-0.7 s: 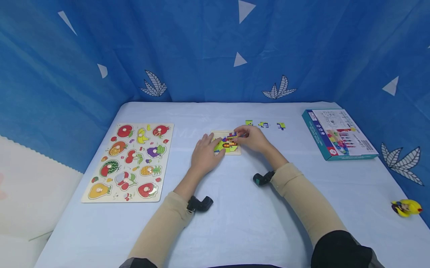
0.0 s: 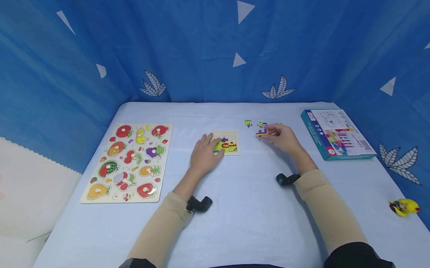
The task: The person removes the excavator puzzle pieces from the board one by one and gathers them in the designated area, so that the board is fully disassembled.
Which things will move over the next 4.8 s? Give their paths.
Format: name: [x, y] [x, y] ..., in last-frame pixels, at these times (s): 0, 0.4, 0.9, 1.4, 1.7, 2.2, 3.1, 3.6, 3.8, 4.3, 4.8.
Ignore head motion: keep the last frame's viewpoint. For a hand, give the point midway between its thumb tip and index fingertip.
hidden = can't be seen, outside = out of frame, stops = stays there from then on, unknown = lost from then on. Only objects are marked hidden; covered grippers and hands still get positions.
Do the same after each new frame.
purple and red jigsaw piece: [262, 133] [282, 134] stops
right hand: [264, 132] [284, 133] [286, 135] [283, 133] [268, 130] [237, 133] [223, 141] stops

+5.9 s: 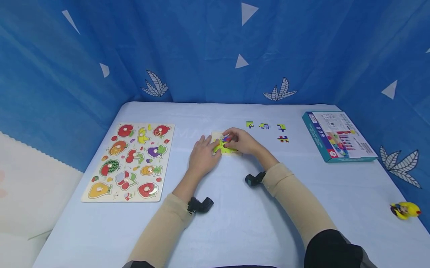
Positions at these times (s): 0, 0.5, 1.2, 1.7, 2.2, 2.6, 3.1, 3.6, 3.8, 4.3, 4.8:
purple jigsaw piece with red and yellow tabs: [226, 140] [228, 140] [227, 139] [227, 139] [226, 138] [227, 138] [226, 139] [234, 134] [244, 135] [266, 136] [266, 136]
right hand: [223, 140] [223, 140] [223, 139] [223, 139] [224, 138] [223, 138] [223, 139] [231, 133] [243, 133] [265, 134] [266, 133]

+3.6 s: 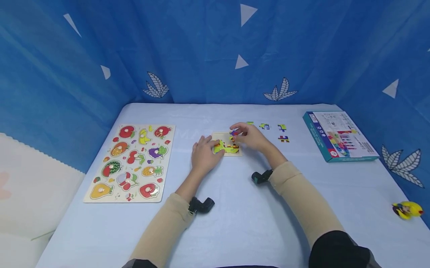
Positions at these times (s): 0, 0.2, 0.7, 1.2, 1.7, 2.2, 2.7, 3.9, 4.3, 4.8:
purple jigsaw piece with red and yellow tabs: [234, 135] [245, 135] [266, 136] stops
right hand: [232, 133] [243, 133] [265, 134] [267, 133] [266, 135] [252, 131] [231, 133] [219, 143] [219, 142] [222, 137]

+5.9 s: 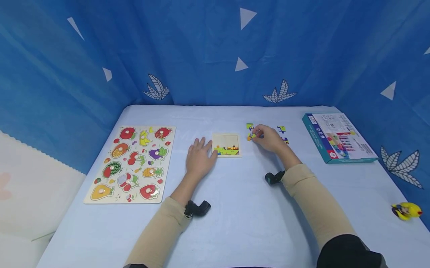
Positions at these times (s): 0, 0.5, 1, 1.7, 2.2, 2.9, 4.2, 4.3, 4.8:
yellow-green jigsaw corner piece with red stripe: [235, 151] [235, 151] [235, 151] [235, 151] [234, 150] [234, 149] [250, 151] [257, 150] [285, 154]
right hand: [253, 136] [253, 137] [250, 135] [234, 147] [233, 149] [234, 149] [250, 148] [257, 148] [285, 152]

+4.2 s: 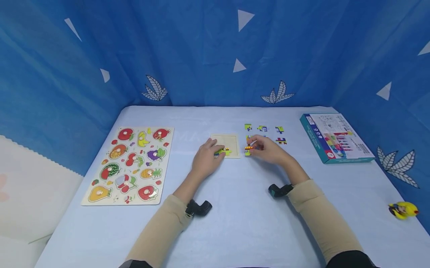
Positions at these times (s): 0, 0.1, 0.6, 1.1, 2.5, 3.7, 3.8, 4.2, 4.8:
yellow-green jigsaw corner piece with red stripe: [249, 151] [255, 150] [283, 154] [287, 156] hidden [286, 157] stops
right hand: [249, 149] [255, 149] [284, 152] [288, 154] [270, 148] [224, 153] [224, 153] [224, 153] [228, 150]

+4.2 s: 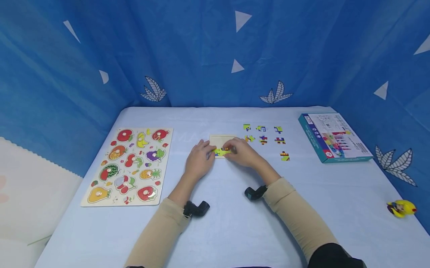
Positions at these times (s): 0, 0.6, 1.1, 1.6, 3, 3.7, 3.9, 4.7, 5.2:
lime green and yellow jigsaw piece: [224, 153] [227, 150] [252, 150] [264, 151] stops
right hand: [223, 153] [227, 150] [253, 150] [265, 151] [261, 147] [222, 150] [218, 151] stops

